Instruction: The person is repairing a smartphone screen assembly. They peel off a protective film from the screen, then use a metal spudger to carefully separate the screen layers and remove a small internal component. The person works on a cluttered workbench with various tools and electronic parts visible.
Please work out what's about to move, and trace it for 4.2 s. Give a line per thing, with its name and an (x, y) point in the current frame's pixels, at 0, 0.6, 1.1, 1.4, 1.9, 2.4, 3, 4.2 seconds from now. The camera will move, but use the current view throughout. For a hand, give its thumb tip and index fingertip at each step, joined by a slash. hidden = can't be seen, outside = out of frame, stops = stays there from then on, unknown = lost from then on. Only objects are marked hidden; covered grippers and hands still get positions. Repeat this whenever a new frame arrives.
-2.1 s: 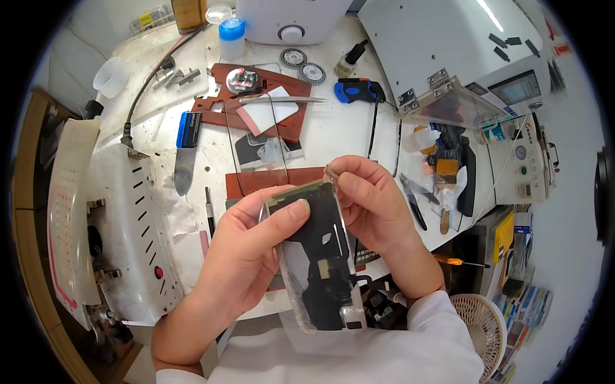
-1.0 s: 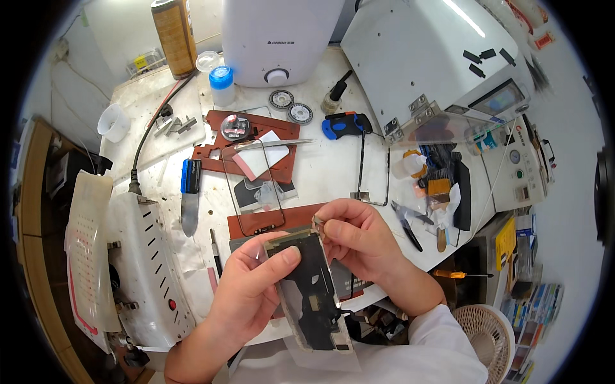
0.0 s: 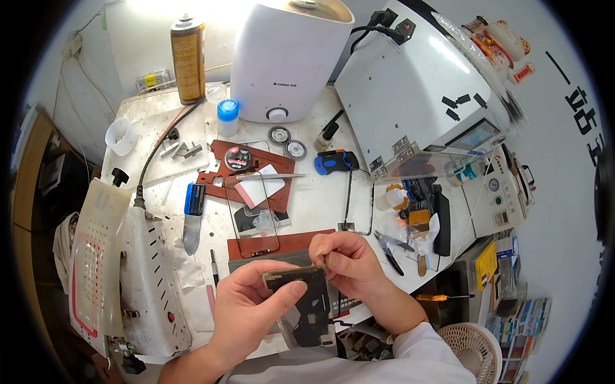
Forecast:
left hand: (298, 284)/(294, 267) (298, 283)/(293, 267) (300, 284)/(295, 265) (298, 284)/(294, 265) (297, 283)/(292, 264) (295, 283)/(291, 264) (293, 282)/(290, 262) (285, 278)/(284, 259)
right hand: (331, 258)/(318, 252) (331, 257)/(316, 252) (332, 258)/(316, 252) (333, 257)/(316, 254) (332, 257)/(315, 254) (332, 256)/(316, 254) (327, 258)/(316, 253) (323, 251)/(307, 245)

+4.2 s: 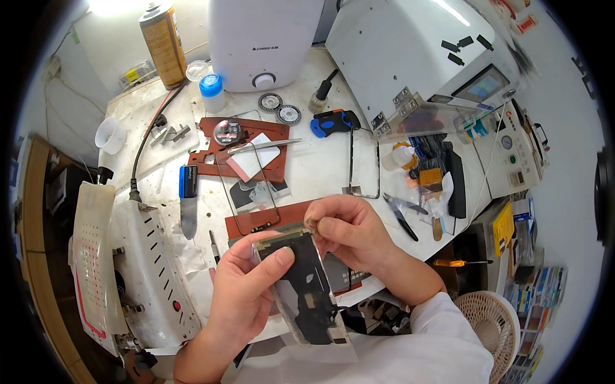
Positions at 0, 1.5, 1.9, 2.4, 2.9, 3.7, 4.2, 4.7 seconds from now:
small metal blade: (312, 226) (313, 211) (304, 219) (319, 217) (316, 226) (315, 228) stops
left hand: (282, 255)/(282, 233) (306, 268)/(305, 239) (301, 258)/(296, 227) (279, 245)/(278, 219) (283, 253)/(282, 227) stops
right hand: (323, 221)/(305, 216) (318, 216)/(319, 204) (315, 219)/(312, 207) (326, 219)/(316, 208) (325, 230)/(315, 218) (324, 231)/(315, 221) stops

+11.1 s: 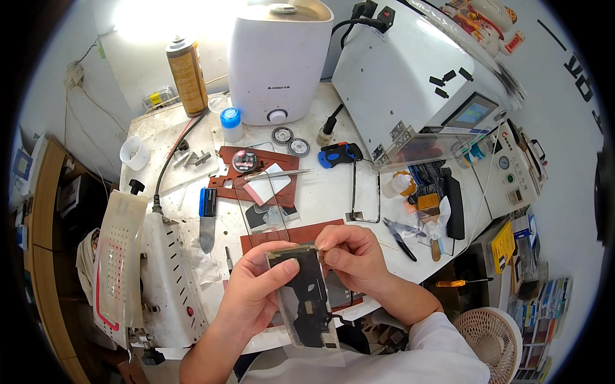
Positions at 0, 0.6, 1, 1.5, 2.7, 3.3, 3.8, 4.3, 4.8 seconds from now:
smartphone screen assembly with clear film: (303, 297) (302, 296) (302, 296) (301, 296) hidden (299, 292) (305, 275) (303, 273) (311, 248)
small metal blade: (321, 255) (320, 256) (320, 257) (320, 257) (322, 259) (320, 263) (336, 215) hidden hidden
right hand: (328, 256)/(321, 250) (327, 258)/(322, 251) (327, 258)/(320, 252) (327, 257)/(323, 250) (327, 259)/(324, 252) (327, 263)/(322, 256) (347, 220)/(335, 215) (316, 267)/(319, 258) (323, 243)/(330, 241)

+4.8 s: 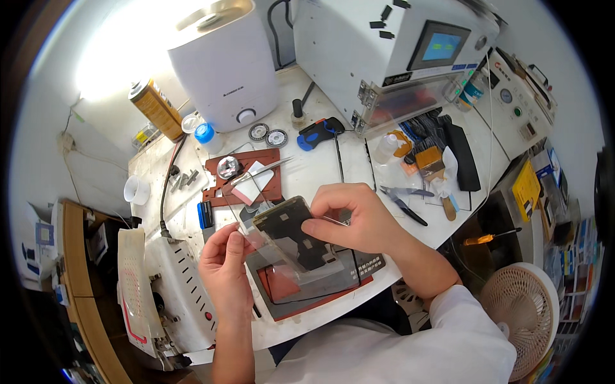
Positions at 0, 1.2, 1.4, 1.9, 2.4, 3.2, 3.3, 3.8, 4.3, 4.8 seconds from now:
smartphone screen assembly with clear film: (296, 237) (313, 182) (313, 184) (267, 263) (264, 254) (273, 264) (273, 264) (276, 263) (288, 276) (292, 281)
small metal blade: hidden hidden hidden hidden hidden hidden hidden (300, 215) (295, 232) (300, 241)
left hand: (231, 235)/(233, 225) (207, 248)/(216, 249) (215, 293)/(218, 294) (255, 280)/(244, 248) (252, 255)/(249, 239) (257, 261)/(258, 240) (258, 261)/(259, 240) (259, 259)/(260, 238) (274, 269)/(277, 246) (278, 274)/(281, 248)
right hand: (306, 230)/(314, 226) (328, 159)/(330, 171) (328, 159)/(329, 169) (272, 248)/(273, 247) (292, 224)/(285, 226) (320, 195)/(314, 190) (323, 191)/(314, 182) (305, 221)/(300, 215) (306, 236)/(293, 226) (306, 242)/(300, 233)

